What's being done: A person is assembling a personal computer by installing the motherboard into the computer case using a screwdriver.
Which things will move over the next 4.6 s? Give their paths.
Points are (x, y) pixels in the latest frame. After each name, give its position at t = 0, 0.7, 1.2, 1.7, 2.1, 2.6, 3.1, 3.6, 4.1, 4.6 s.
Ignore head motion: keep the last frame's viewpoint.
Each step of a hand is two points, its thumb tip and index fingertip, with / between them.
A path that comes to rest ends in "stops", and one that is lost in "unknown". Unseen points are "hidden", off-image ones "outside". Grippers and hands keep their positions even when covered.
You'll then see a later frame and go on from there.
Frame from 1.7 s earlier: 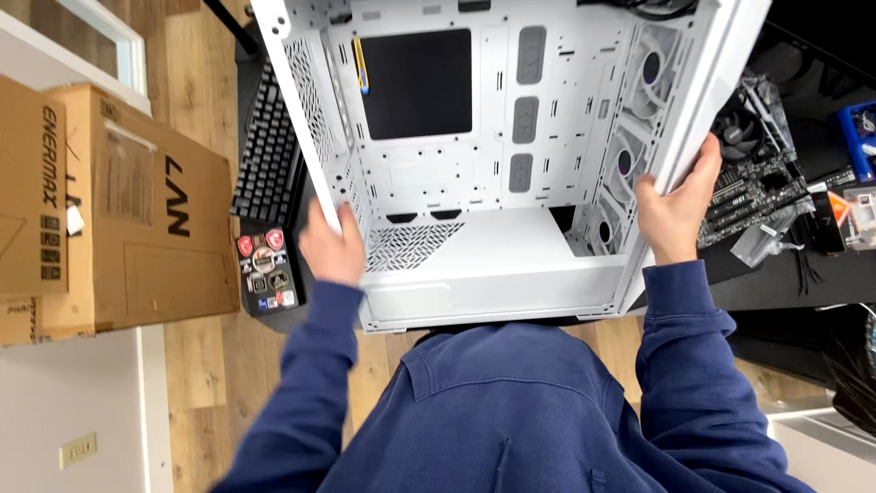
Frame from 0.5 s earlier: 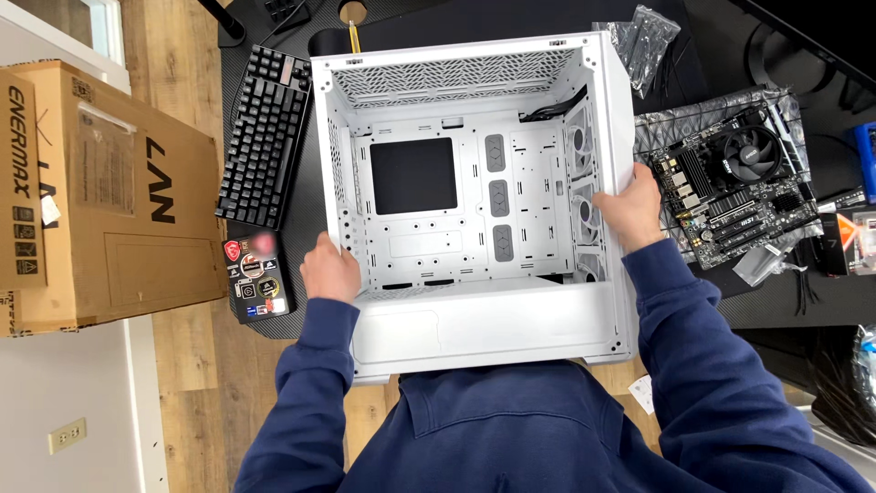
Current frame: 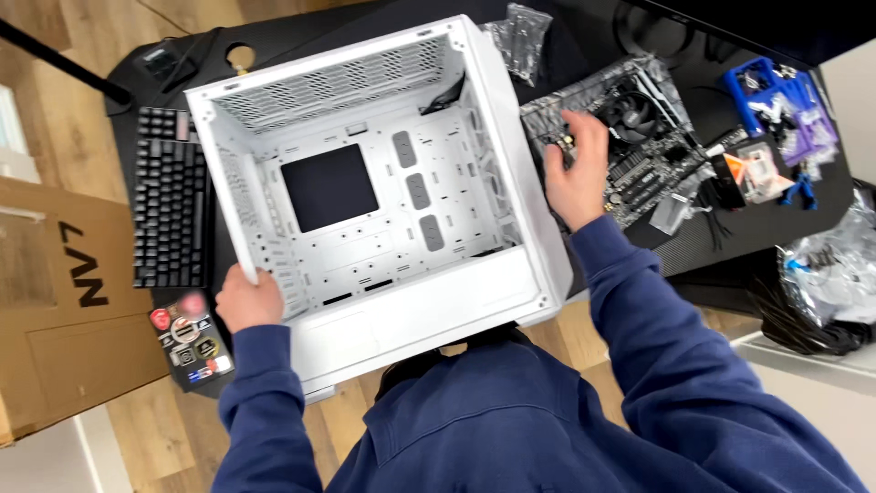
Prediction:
white computer case: (376, 205) (354, 215) (365, 208) (395, 198) (398, 200) (402, 195) (400, 199) stops
black motherboard with CPU fan: (632, 151) (628, 154) (689, 135) (506, 152) (337, 181) (332, 196) (334, 196) (330, 198) stops
left hand: (259, 272)/(249, 273) (241, 277)/(236, 293) (246, 274)/(239, 288) (252, 262)/(261, 272) (242, 264)/(255, 264) stops
right hand: (557, 145)/(565, 109) (645, 155)/(587, 117) (718, 139)/(661, 67) (552, 164)/(480, 46) (356, 188)/(291, 122) (347, 209)/(295, 156) (349, 212)/(301, 159) stops

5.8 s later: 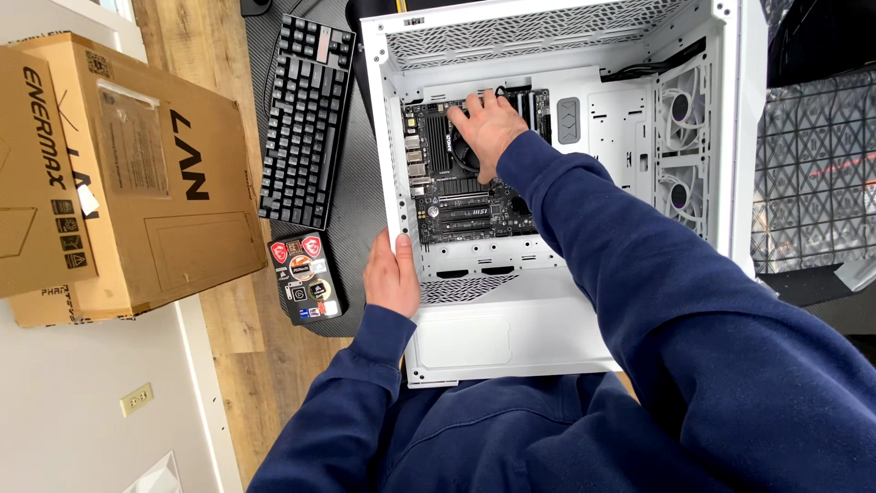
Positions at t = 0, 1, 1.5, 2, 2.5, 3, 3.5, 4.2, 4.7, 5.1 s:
white computer case: (564, 189) (528, 177) (566, 196) stops
small clear screw bag: hidden (846, 334) (764, 293) (863, 336) outside outside outside outside (809, 304) (740, 276)
left hand: (398, 239)/(399, 231) (400, 227)/(394, 234) (555, 422)/(571, 397) outside outside outside outside outside (809, 298)/(794, 304) (719, 270)/(727, 287)
right hand: (484, 185)/(451, 108) (755, 429)/(735, 416) (772, 292)/(779, 282) (865, 344)/(862, 341) outside outside outside outside (860, 276)/(830, 292) (775, 269)/(757, 283)

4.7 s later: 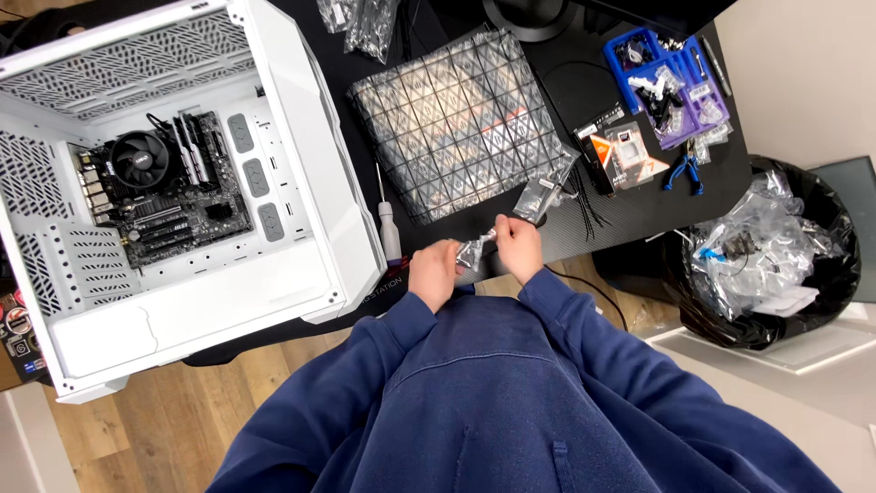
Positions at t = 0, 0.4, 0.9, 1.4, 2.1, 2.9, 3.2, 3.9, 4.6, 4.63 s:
small clear screw bag: (474, 252) (464, 246) (462, 239) (461, 241) (473, 251) (526, 205) stops
white and purple screwdriver: (387, 226) (387, 226) (387, 226) (387, 226) (387, 226) (384, 211) (383, 215) (381, 370) (88, 411) (66, 415)
small black screw: hidden hidden hidden hidden hidden hidden hidden (477, 261) (224, 314) (216, 318)
left hand: (460, 246)/(462, 255) (447, 245)/(458, 258) (446, 239)/(459, 256) (441, 245)/(458, 257) (441, 255)/(437, 252) (398, 232)/(383, 215) (392, 231)/(377, 219) (376, 406)/(366, 363) (86, 440)/(53, 411) (68, 443)/(35, 414)
right hand: (499, 218)/(492, 238) (481, 232)/(476, 248) (478, 230)/(474, 244) (479, 231)/(474, 243) (488, 247)/(487, 245) (463, 240)/(462, 234) (458, 236)/(461, 234) (482, 255)/(478, 261) (229, 307)/(220, 310) (222, 311)/(215, 312)

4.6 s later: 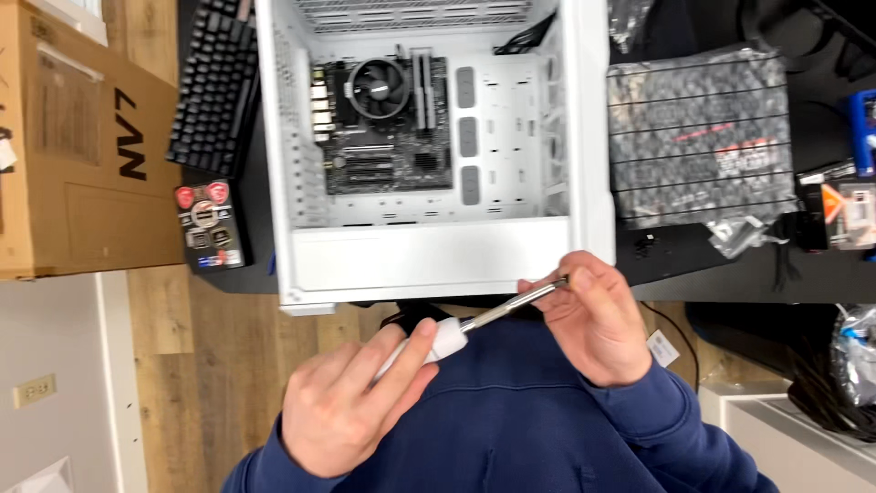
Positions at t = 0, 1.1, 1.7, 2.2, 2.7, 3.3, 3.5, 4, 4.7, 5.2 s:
white and purple screwdriver: (446, 338) (415, 319) (423, 324) (423, 337) (408, 279) (395, 108) (418, 103) (424, 112) stops
small black screw: (564, 279) (527, 278) (528, 272) (518, 264) hidden hidden hidden hidden hidden hidden
left hand: (435, 366)/(431, 330) (384, 327)/(376, 291) (394, 340)/(397, 295) (381, 315)/(425, 345) (385, 295)/(376, 269) (398, 87)/(362, 76) (421, 89)/(396, 74) (422, 96)/(399, 84) (421, 96)/(390, 93) (416, 101)/(393, 96)
right hand: (579, 274)/(560, 272) (531, 269)/(528, 277) (533, 266)/(534, 268) (523, 252)/(516, 255) (446, 240)/(421, 228) (406, 140)/(413, 126) (408, 137)/(416, 131) (425, 132)/(431, 135) stops

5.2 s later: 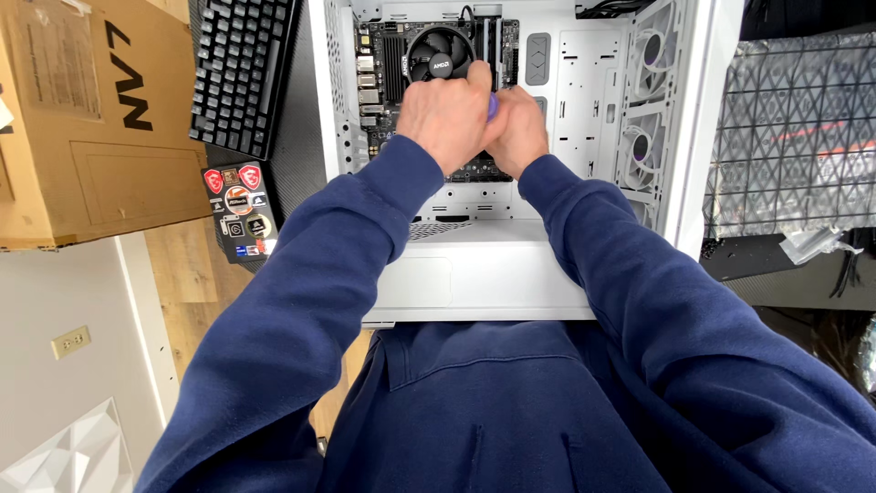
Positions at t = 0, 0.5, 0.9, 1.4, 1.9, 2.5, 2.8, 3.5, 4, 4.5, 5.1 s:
white and purple screwdriver: (491, 105) (489, 100) (493, 101) (498, 103) (486, 97) (483, 111) (495, 134) (429, 241) (432, 300) (479, 367) (488, 379)
small black screw: hidden hidden hidden hidden hidden hidden hidden hidden hidden (674, 372) (662, 316)
left hand: (499, 99)/(472, 92) (503, 96)/(465, 87) (509, 95)/(472, 88) (514, 98)/(476, 90) (500, 87)/(459, 88) (489, 134)/(480, 97) (494, 153)/(487, 121) (399, 266)/(378, 245) (362, 315)/(374, 301) (384, 380)/(396, 335) (412, 415)/(402, 367)
right hand: (487, 120)/(494, 127) (492, 128)/(496, 130) (486, 126)/(487, 121) (486, 125)/(485, 125) (484, 125)/(490, 128) (616, 253)/(597, 245) (734, 276)/(745, 268) (712, 231)/(714, 234) (869, 322)/(851, 324) (686, 371)/(671, 363) (668, 314)/(656, 314)

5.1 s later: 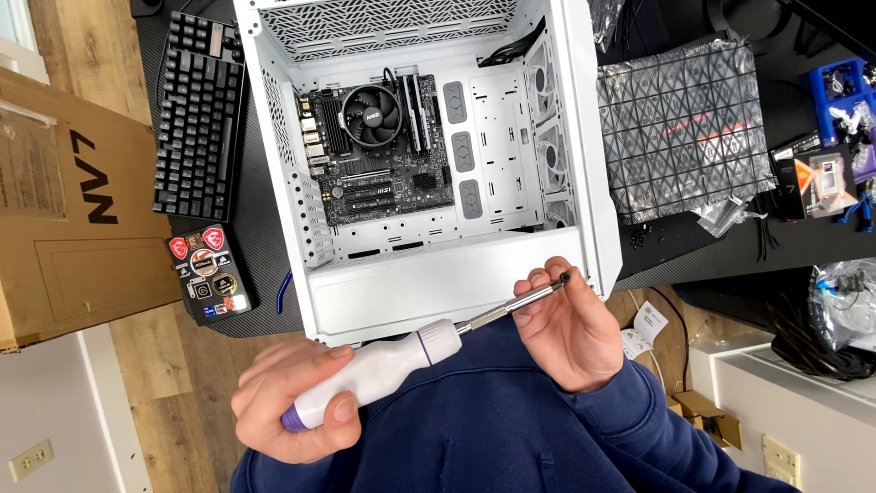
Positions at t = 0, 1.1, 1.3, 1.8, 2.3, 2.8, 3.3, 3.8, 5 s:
white and purple screwdriver: (418, 351) (407, 324) (347, 211) (383, 203) (407, 191) (404, 207) (396, 211) (402, 212) (404, 212)
small black screw: (564, 277) (545, 334) (449, 200) hidden hidden hidden hidden hidden hidden
left hand: (350, 391)/(338, 354) (338, 304)/(364, 299) (337, 208)/(321, 193) (402, 207)/(383, 196) (426, 186)/(391, 186) (384, 219)/(374, 214) (387, 227)/(378, 203) (381, 223)/(394, 207) (398, 226)/(394, 196)
right hand: (569, 274)/(559, 276) (602, 320)/(605, 244) (594, 236)/(605, 203) (543, 241)/(581, 200) (542, 239)/(581, 200) (546, 239)/(587, 200) (564, 238)/(593, 202) stops

